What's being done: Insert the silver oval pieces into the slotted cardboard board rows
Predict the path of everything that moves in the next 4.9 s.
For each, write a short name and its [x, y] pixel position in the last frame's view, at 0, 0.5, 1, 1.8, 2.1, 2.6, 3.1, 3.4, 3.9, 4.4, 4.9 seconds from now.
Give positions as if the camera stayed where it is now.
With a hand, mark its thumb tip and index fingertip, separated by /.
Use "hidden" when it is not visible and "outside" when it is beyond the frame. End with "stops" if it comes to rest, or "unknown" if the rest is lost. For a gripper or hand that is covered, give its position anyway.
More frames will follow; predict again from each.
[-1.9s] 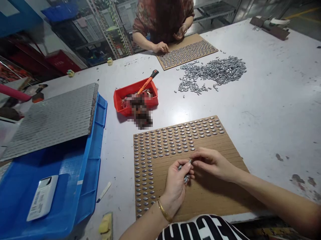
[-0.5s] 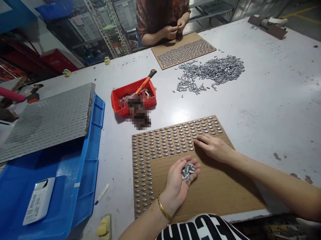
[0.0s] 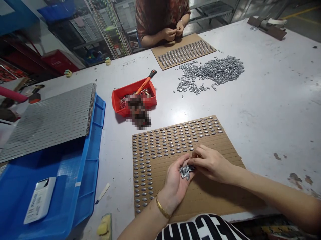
handful of silver oval pieces: [186, 172] [188, 173] [192, 176] [190, 177] [191, 176] [191, 176] [186, 173] [188, 169] [192, 175] stops
silver oval piece: [191, 167] hidden hidden [196, 140] [196, 140] [196, 140] [196, 140] [196, 140] hidden hidden hidden
left hand: [187, 158]/[191, 154] [197, 164]/[195, 162] [191, 163]/[191, 163] [194, 163]/[195, 162] [196, 172]/[194, 161] [194, 165]/[192, 162] [195, 164]/[193, 161] [198, 165]/[195, 161] [197, 167]/[194, 163] [191, 162]/[190, 162] [192, 161]/[193, 166]
right hand: [196, 164]/[188, 164] [201, 163]/[192, 162] [203, 146]/[196, 147] [199, 166]/[191, 163] [204, 155]/[197, 153] [204, 152]/[197, 151] [197, 163]/[193, 162] [201, 162]/[198, 161] [205, 140]/[201, 141] [205, 142]/[202, 143] [195, 167]/[196, 169]

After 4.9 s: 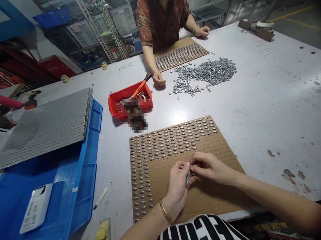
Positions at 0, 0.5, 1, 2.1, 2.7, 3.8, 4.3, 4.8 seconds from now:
handful of silver oval pieces: [187, 177] [188, 178] [186, 179] [186, 183] [186, 180] [184, 176] [186, 178] [183, 178]
silver oval piece: hidden hidden hidden [192, 169] [192, 168] [203, 146] hidden hidden
left hand: [189, 162]/[189, 167] [192, 165]/[193, 170] [185, 167]/[185, 165] [191, 171]/[189, 168] [191, 168]/[191, 166] [187, 167]/[186, 164] [191, 168]/[190, 167] [191, 170]/[190, 167]
right hand: [192, 168]/[193, 169] [197, 166]/[194, 169] [204, 153]/[199, 153] [203, 144]/[199, 145] [203, 145]/[198, 146] [206, 147]/[203, 147] [207, 149]/[200, 150] [201, 161]/[196, 160]

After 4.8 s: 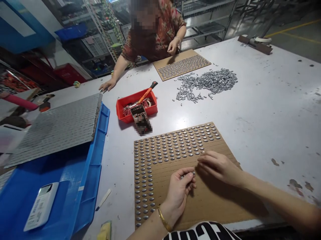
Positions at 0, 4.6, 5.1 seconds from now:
right hand: [204, 165]/[199, 164] [193, 175]/[189, 176] [193, 175]/[189, 177]

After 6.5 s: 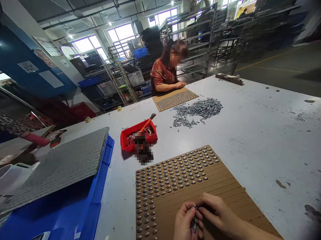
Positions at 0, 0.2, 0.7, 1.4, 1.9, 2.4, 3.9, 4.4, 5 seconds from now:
handful of silver oval pieces: [194, 226] [194, 226] [194, 225] [195, 225] [195, 226] [196, 225] [199, 218] [203, 223] [198, 216]
silver oval piece: [195, 207] [195, 207] [195, 207] [196, 207] [196, 207] [212, 176] hidden hidden hidden
left hand: [194, 206]/[195, 207] [193, 206]/[194, 207] [195, 205]/[194, 207] [195, 206]/[194, 207] [195, 206]/[195, 207] [197, 208]/[196, 208] [206, 204]/[206, 209] [207, 207]/[206, 209] [201, 208]/[197, 205]
right hand: [201, 208]/[196, 211] [201, 209]/[196, 211] [201, 208]/[197, 212] [201, 208]/[198, 212] [201, 209]/[198, 211] [217, 177]/[213, 176] [210, 205]/[209, 210] [212, 209]/[208, 210] [211, 170]/[209, 171]

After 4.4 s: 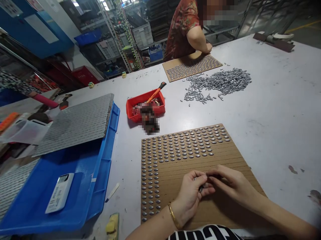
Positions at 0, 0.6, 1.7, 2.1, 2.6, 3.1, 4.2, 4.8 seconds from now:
handful of silver oval pieces: [201, 187] [198, 182] [196, 176] [200, 178] [200, 180] [199, 181] [199, 178] [197, 178]
silver oval piece: hidden hidden [208, 173] [216, 148] hidden hidden hidden hidden
left hand: [208, 177]/[206, 178] [202, 176]/[198, 173] [209, 174]/[204, 171] [207, 178]/[203, 172] [204, 171]/[202, 170] [204, 168]/[204, 168] [203, 169]/[202, 170] [207, 172]/[205, 172]
right hand: [212, 178]/[208, 178] [218, 147]/[215, 147] [210, 172]/[209, 173] [222, 150]/[216, 150] [223, 150]/[216, 150] [211, 178]/[200, 176] [224, 155]/[219, 157] [215, 176]/[208, 175]

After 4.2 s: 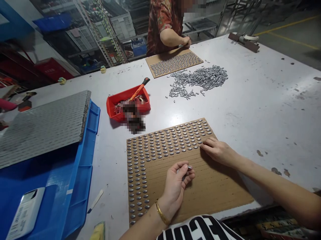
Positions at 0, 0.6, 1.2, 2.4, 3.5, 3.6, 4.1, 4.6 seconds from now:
handful of silver oval pieces: [185, 173] [183, 174] [185, 181] [189, 172] [187, 179] [186, 179] [179, 177] [183, 177]
silver oval piece: [190, 169] [193, 167] [208, 142] hidden hidden hidden hidden hidden
left hand: [187, 165]/[188, 165] [192, 166]/[190, 167] [188, 175]/[188, 164] [182, 154]/[194, 155] [190, 165]/[191, 169] [190, 165]/[190, 170] [181, 171]/[180, 165] [183, 168]/[187, 168]
right hand: [207, 148]/[202, 150] [199, 170]/[193, 170] [213, 143]/[209, 142] [202, 158]/[195, 154] [196, 167]/[192, 169] [196, 169]/[191, 169] [213, 147]/[208, 146] [210, 142]/[205, 142]

